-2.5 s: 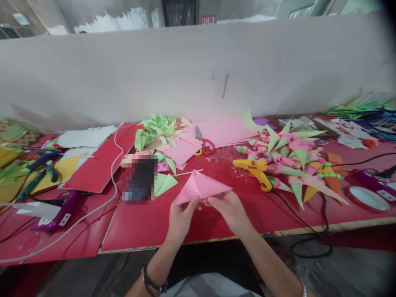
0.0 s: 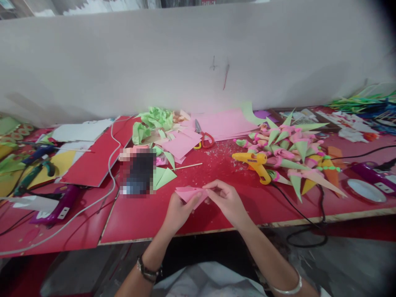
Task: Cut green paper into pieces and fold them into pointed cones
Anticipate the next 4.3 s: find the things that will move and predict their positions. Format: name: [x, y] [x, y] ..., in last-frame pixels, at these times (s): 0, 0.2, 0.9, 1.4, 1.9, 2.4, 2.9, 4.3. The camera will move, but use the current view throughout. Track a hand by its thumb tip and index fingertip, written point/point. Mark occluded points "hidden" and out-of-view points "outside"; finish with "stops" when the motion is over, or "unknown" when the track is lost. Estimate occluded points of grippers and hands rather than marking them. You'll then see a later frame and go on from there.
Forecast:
folded pink paper: [192, 195] [190, 194] [193, 196] [195, 199] [196, 192] [202, 194] [202, 201] [208, 197]
left hand: [200, 192]/[201, 199] [198, 189]/[200, 200] [198, 193]/[195, 205] [197, 193]/[195, 205] [199, 198]/[192, 213] [197, 196]/[192, 212] [195, 199]/[185, 216] [202, 195]/[200, 215]
right hand: [206, 190]/[204, 190] [206, 192]/[200, 187] [206, 189]/[207, 199] [203, 199]/[202, 204] [205, 192]/[205, 201] [207, 196]/[202, 186] [208, 217]/[197, 200] [215, 191]/[209, 181]

